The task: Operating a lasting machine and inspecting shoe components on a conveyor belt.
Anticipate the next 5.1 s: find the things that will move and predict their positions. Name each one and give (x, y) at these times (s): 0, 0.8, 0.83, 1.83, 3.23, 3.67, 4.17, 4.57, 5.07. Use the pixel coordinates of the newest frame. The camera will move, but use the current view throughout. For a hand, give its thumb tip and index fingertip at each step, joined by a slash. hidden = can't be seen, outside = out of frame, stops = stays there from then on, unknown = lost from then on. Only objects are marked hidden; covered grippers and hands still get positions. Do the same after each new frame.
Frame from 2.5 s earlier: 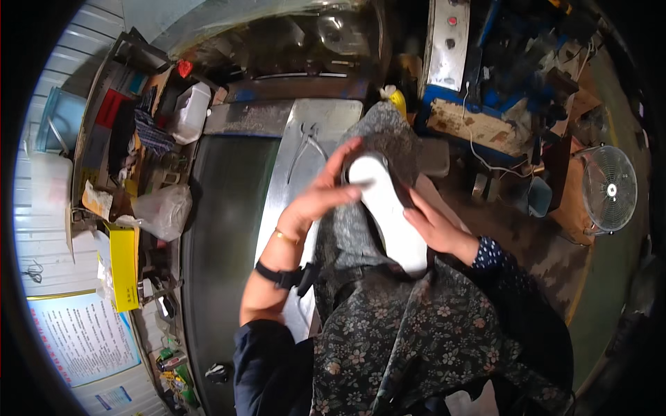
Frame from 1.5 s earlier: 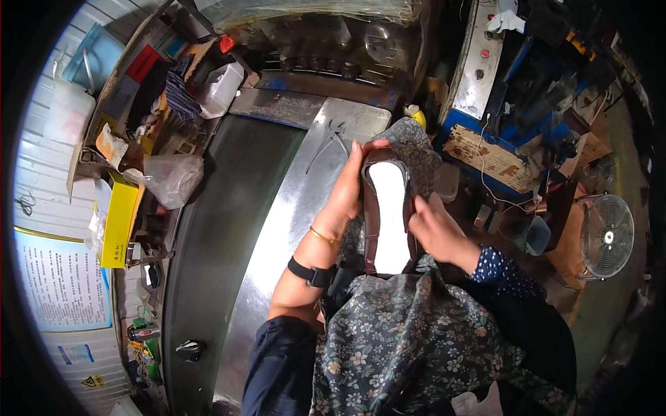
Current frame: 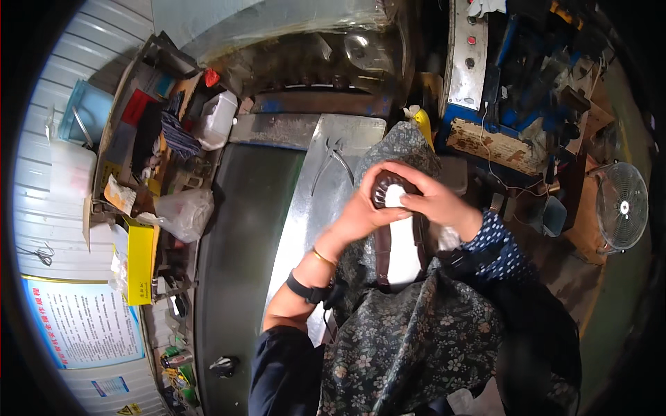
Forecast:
brown leather shoe on a last: (398, 229) (402, 109) (393, 98) hidden (355, 93) stops
black leather shoe on a last: (223, 366) (223, 366) (223, 366) (223, 366) (225, 324) (349, 230) (375, 237) (384, 220) (382, 229)
left hand: (412, 218)/(392, 163) (384, 214)/(374, 202) (384, 213)/(375, 202) (311, 249)/(308, 238) (239, 332)/(239, 327) (349, 283)/(343, 251) (390, 218)/(363, 184) (374, 188)/(370, 161) (403, 207)/(381, 172)
right hand: (402, 199)/(388, 163) (449, 116)/(437, 104) (439, 92)/(422, 90) (361, 221)/(362, 219) (353, 229)/(352, 226) (369, 154)/(366, 147) (378, 201)/(372, 180) (388, 193)/(384, 172) (410, 205)/(401, 185)

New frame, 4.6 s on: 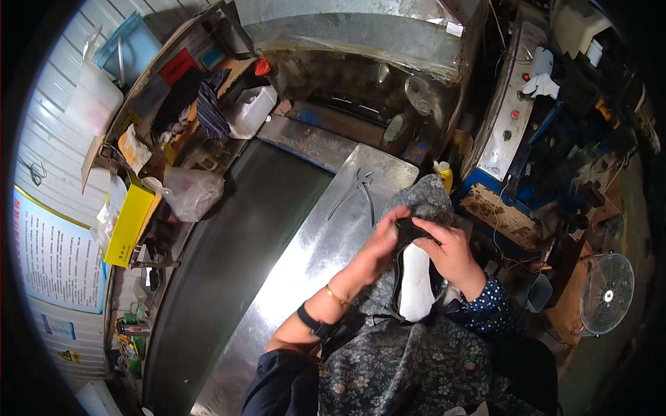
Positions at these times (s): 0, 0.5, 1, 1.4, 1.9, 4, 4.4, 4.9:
black leather shoe on a last: (416, 270) (405, 277) (396, 285) (396, 279) (372, 267) (352, 235) (338, 224) (328, 214)
left hand: (404, 235)/(403, 207) (424, 259)/(414, 222) (410, 257)/(402, 231) (417, 250)/(408, 225) (382, 240)/(372, 242) (402, 257)/(408, 219) (348, 221)/(404, 218) (331, 203)/(359, 202)
right hand: (415, 243)/(417, 222) (429, 258)/(426, 237) (429, 270)/(430, 259) (426, 276)/(434, 250) (397, 270)/(417, 238) (413, 230)/(398, 218) (358, 145)/(360, 146) (297, 57)/(308, 51)

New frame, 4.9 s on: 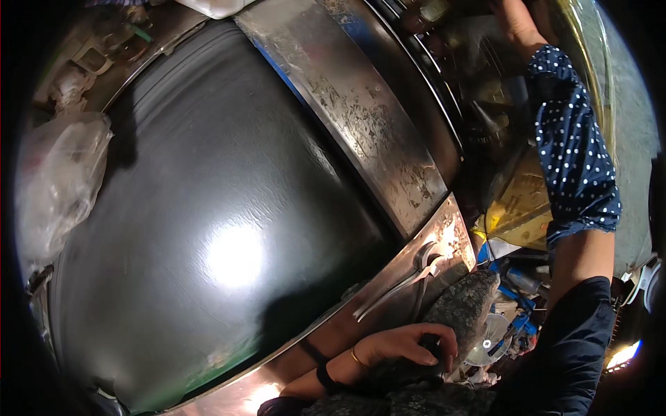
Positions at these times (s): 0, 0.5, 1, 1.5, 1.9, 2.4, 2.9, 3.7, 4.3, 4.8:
black leather shoe on a last: (411, 369) (420, 387) outside outside (441, 410) (435, 400) outside (575, 386) (581, 344) hidden
left hand: (432, 367)/(453, 357) (430, 366)/(443, 363) (466, 376)/(459, 369) (471, 411)/(482, 391) (459, 379)/(468, 363) (460, 384)/(463, 364) (399, 385)/(406, 378) (406, 368)/(408, 363) (410, 369)/(413, 361) (187, 371)/(178, 362)
right hand: outside (490, 283)/(478, 264) (436, 386)/(428, 366) (458, 395)/(445, 383) (464, 375)/(467, 361) (398, 415)/(444, 383) (515, 367)/(534, 352) (552, 317)/(567, 309) (566, 290)/(574, 284) unknown

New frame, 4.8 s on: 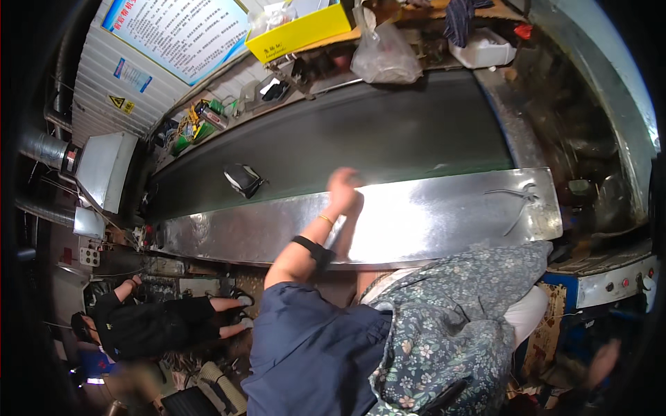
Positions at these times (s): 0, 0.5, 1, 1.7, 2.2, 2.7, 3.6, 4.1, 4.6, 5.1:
black leather shoe on a last: (245, 180) (256, 180) (373, 151) (541, 301) (522, 339) (496, 307) (505, 302) (510, 294) (502, 297) (522, 305)
left hand: (354, 184)/(355, 178) (261, 175)/(264, 175) (342, 167)/(326, 156) (454, 277)/(470, 245) (532, 282)/(537, 274) (510, 282)/(516, 263) (504, 248)/(499, 254) (487, 273)/(490, 250) (535, 247)/(527, 255) (465, 306)/(478, 271)

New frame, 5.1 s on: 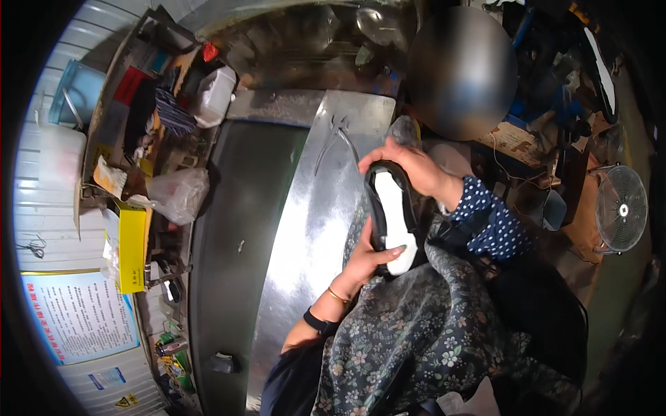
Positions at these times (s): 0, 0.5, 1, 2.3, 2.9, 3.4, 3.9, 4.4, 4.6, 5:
black leather shoe on a last: (600, 73) (594, 59) (474, 113) (339, 55) stops
black leather shoe on a last: (393, 218) (326, 191) (330, 204) (362, 167) (613, 57) (620, 66) (600, 30) hidden hidden hidden
black leather shoe on a last: (222, 363) (222, 363) (222, 363) (222, 363) (222, 363) (222, 363) (222, 363) (215, 350) (225, 346) (215, 328)
left hand: (398, 250)/(378, 218) (364, 246)/(348, 221) (420, 166)/(416, 140) (365, 198)/(339, 169) (398, 229)/(397, 218) (396, 223)/(395, 215) (354, 224)/(353, 217) (243, 330)/(237, 336) (228, 344)/(231, 343) (232, 310)/(211, 311)
right hand: (392, 139)/(366, 170) (589, 78)/(601, 64) (478, 185)/(513, 128) (393, 192)/(382, 154) (600, 90)/(606, 64) (581, 79)/(591, 61) (585, 52)/(588, 38) unknown

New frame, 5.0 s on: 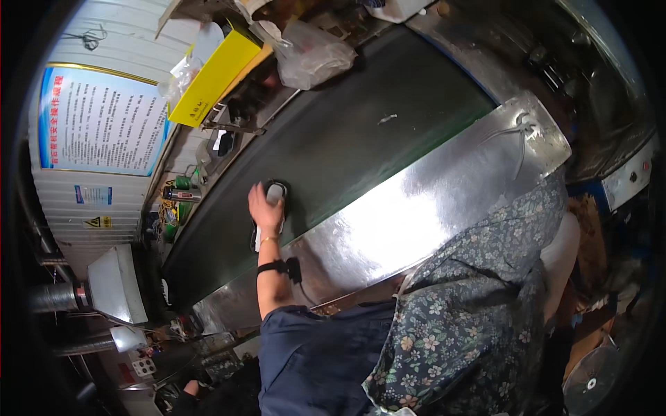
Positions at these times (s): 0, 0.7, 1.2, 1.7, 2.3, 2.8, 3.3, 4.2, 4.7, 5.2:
black leather shoe on a last: (270, 215) (281, 211) (298, 205) (617, 341) (593, 285) (596, 283) (590, 277) (612, 294) (605, 287) (592, 293)
left hand: (286, 202)/(263, 189) (272, 223)/(259, 225) (290, 210)/(285, 213) (513, 247)/(515, 232) (539, 242)/(545, 203) (539, 233)/(541, 202) (534, 224)/(534, 204) (521, 187)/(529, 187) (527, 225)/(518, 203) (530, 167)/(541, 185)
right hand: (563, 290)/(571, 281) (545, 287)/(543, 284) (565, 258)/(565, 253) (591, 229)/(594, 218) (551, 232)/(552, 216) (545, 238)/(547, 224) (537, 239)/(519, 251) (534, 244)/(535, 228) (531, 240)/(545, 224) (550, 226)/(537, 219)

